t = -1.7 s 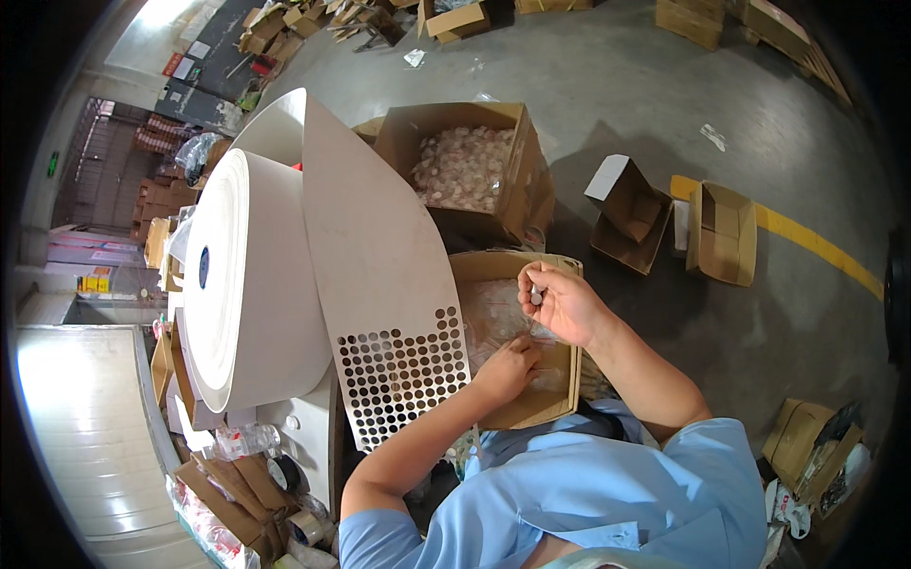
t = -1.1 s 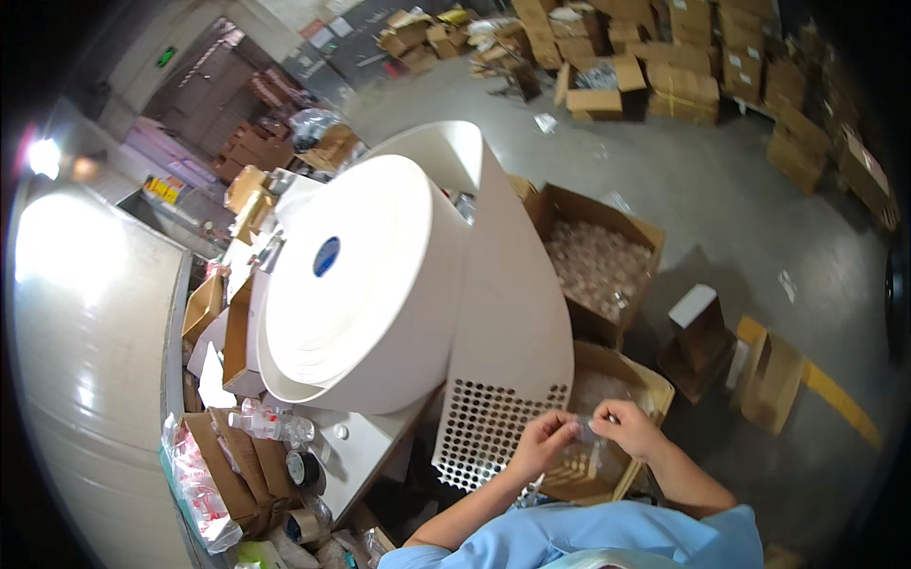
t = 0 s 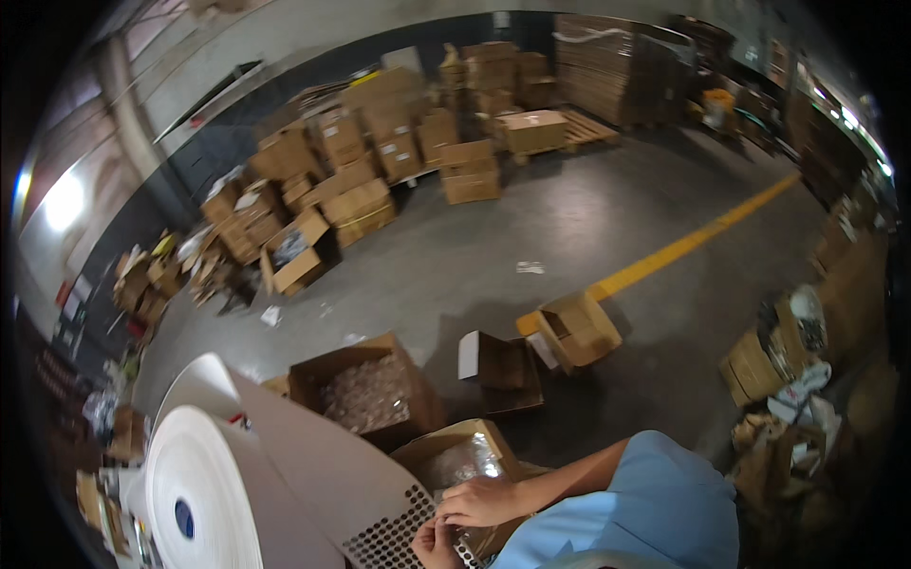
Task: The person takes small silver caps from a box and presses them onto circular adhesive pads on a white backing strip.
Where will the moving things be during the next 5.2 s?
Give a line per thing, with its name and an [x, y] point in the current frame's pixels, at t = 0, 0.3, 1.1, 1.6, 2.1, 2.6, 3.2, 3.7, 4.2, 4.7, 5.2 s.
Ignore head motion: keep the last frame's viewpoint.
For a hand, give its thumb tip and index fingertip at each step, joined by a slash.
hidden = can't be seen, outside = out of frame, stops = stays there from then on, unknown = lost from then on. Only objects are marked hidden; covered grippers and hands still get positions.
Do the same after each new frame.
small clear zip bag: [455, 538] [452, 535] [439, 518] [445, 515] [441, 518] [438, 511] [447, 504] [450, 509] [440, 512] [448, 520] [451, 520]
bunch of small white round pads: hidden hidden hidden hidden hidden hidden [428, 502] [437, 502] [433, 509] [443, 518] hidden
left hand: [436, 518]/[444, 519] [435, 519]/[443, 521] [447, 515]/[432, 507] [456, 513]/[446, 498] [457, 516]/[439, 504] [460, 506]/[447, 508] [463, 497]/[454, 480] [461, 496]/[452, 484] [461, 501]/[452, 484] [463, 516]/[449, 505] [437, 515]/[438, 515]
right hand: [449, 523]/[442, 516] [455, 522]/[446, 516] [450, 507]/[456, 503] [455, 508]/[460, 504] [449, 511]/[457, 502] [433, 490]/[433, 492] [457, 470]/[423, 502] [456, 480]/[424, 499] [441, 520]/[403, 496] [453, 514]/[445, 510] [441, 507]/[437, 503]

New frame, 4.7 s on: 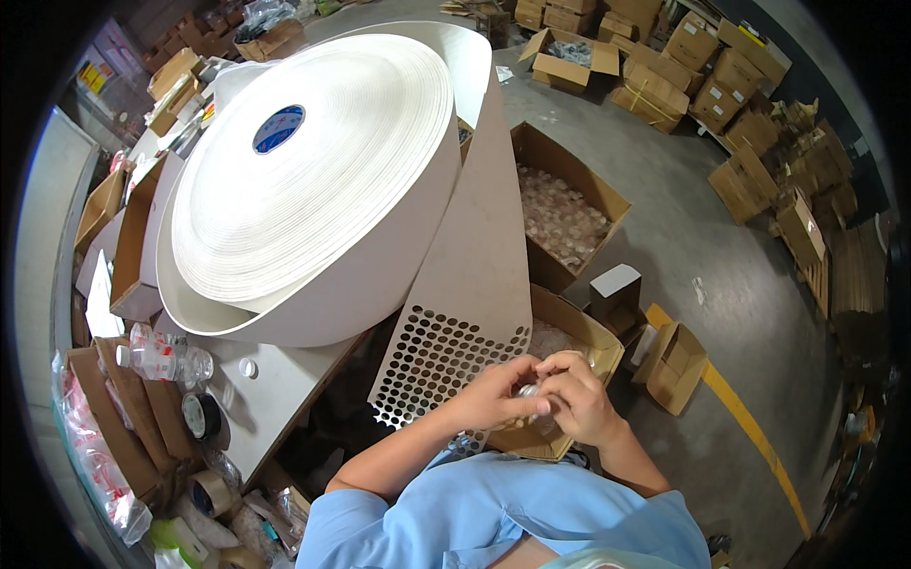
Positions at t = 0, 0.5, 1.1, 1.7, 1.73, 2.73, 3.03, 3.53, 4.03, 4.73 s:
white perforated adhesive pad strip: [475, 275] [475, 275] [475, 275] [494, 280] [496, 280] [500, 272] [504, 277] [498, 274] [489, 267] [495, 275]
left hand: [545, 410]/[542, 386] [527, 383]/[524, 382] [400, 340]/[382, 323] [414, 352]/[418, 348] [416, 354]/[420, 350] [441, 364]/[444, 362] [443, 370]/[447, 368] [448, 370]/[451, 368] [400, 347]/[401, 336] [413, 352]/[416, 339]
right hand: [541, 399]/[544, 391] [540, 382]/[541, 375] [538, 329]/[541, 313] [517, 342]/[531, 307] [517, 342]/[531, 307] [515, 333]/[513, 310] [527, 340]/[520, 318] [511, 346]/[509, 321] [548, 316]/[512, 319] [551, 313]/[510, 313]

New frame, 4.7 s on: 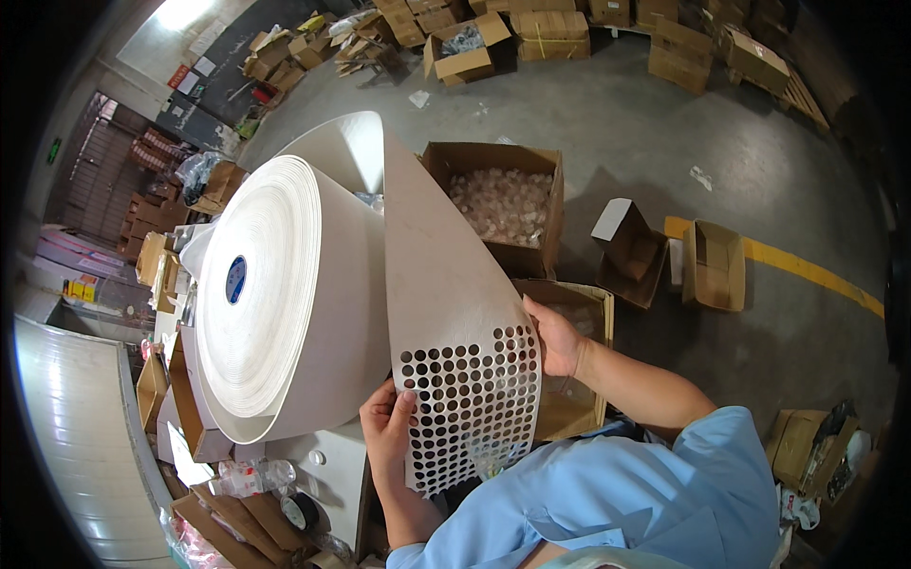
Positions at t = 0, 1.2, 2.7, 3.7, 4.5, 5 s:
white perforated adhesive pad strip: [451, 294] [428, 303] stops
bunch of small white round pads: hidden [579, 312] hidden hidden [562, 356] hidden
left hand: [411, 390]/[413, 379] [491, 387]/[490, 372] [531, 369]/[537, 370] [531, 373]/[529, 373] [539, 386]/[530, 354] [540, 391]/[537, 363]
right hand: [523, 298]/[489, 317] [575, 281]/[576, 299] [540, 378]/[539, 363] [546, 372]/[546, 367] [546, 367]/[547, 369] [543, 376]/[546, 374]

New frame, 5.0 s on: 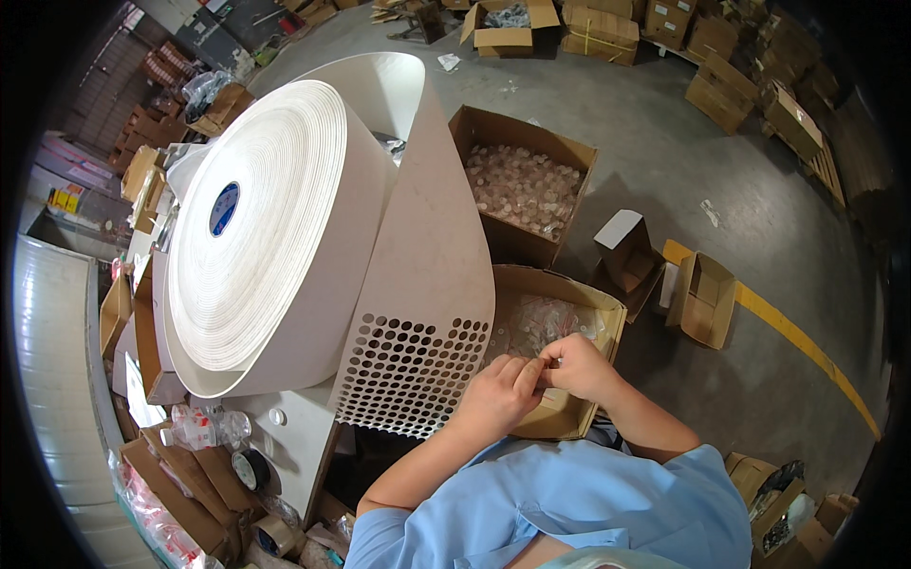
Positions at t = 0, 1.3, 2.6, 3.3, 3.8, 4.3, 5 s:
small clear zip bag: [545, 381] [534, 370] [539, 375] [541, 389] [531, 385] [516, 385] hidden
left hand: [532, 390]/[537, 362] [546, 381]/[541, 361] [554, 395]/[557, 375] [554, 396]/[537, 394] [531, 371]/[527, 357] [503, 372]/[499, 367] [382, 365]/[369, 356]
right hand: [537, 375]/[539, 373] [585, 337]/[534, 362] [601, 346]/[516, 317] [541, 393]/[529, 380] [541, 372]/[544, 361] [520, 369]/[518, 362] [458, 337]/[466, 311]

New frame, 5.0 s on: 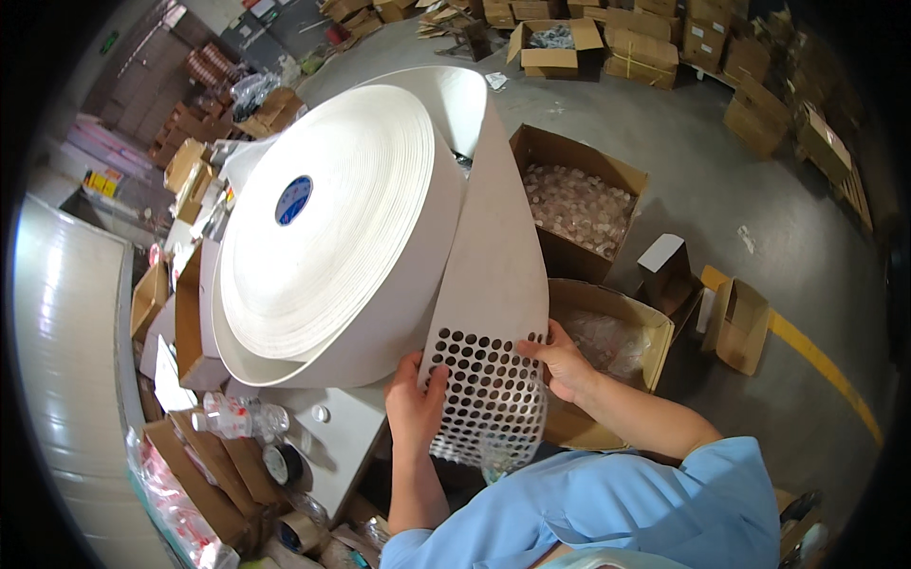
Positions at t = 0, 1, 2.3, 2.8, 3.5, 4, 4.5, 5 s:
white perforated adhesive pad strip: [494, 289] [503, 292] [500, 297] [495, 296] [473, 295] stops
bunch of small white round pads: hidden hidden hidden hidden hidden [598, 367] [630, 341] hidden
left hand: [441, 368]/[428, 358] [497, 335]/[516, 326] [512, 349]/[523, 335] [513, 357]/[522, 341] [567, 383]/[577, 370] [580, 357]/[590, 335] [577, 358]/[569, 337] [586, 361]/[581, 350]
right hand: [518, 345]/[523, 321] [546, 351]/[528, 312] [533, 360]/[521, 344] [528, 362]/[516, 351] [572, 360]/[549, 370] [605, 345]/[596, 349] [634, 324]/[629, 329] [595, 359]/[595, 365]

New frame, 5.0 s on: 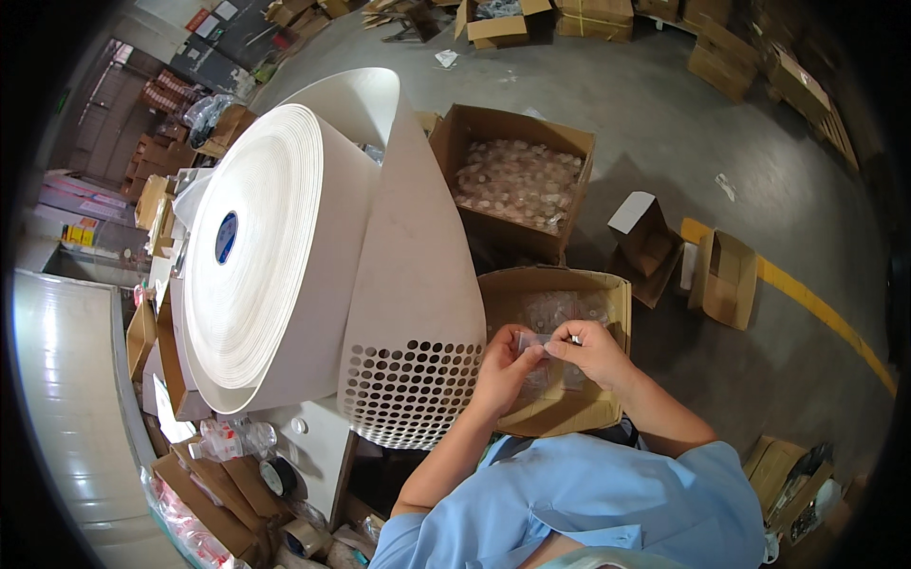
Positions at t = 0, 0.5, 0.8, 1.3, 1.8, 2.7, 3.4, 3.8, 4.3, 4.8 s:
small clear zip bag: [537, 349] [535, 369] [543, 368] [528, 368] [526, 364] [531, 368] [524, 357] [526, 360] [531, 370] [536, 370]
left hand: [540, 349]/[534, 337] [519, 357]/[518, 364] [527, 361]/[529, 368] [524, 359]/[533, 360] [527, 366]/[527, 364] [529, 377]/[531, 375] [523, 365]/[524, 363] [525, 369]/[526, 370] [530, 373]/[520, 351] [540, 380]/[533, 352]
right hand: [548, 346]/[551, 351] [543, 365]/[546, 366] [548, 353]/[554, 357] [540, 365]/[539, 353] [543, 369]/[537, 359] [542, 376]/[538, 374] [537, 367]/[535, 355] [540, 369]/[537, 360] [548, 362]/[548, 359] [543, 362]/[550, 366]

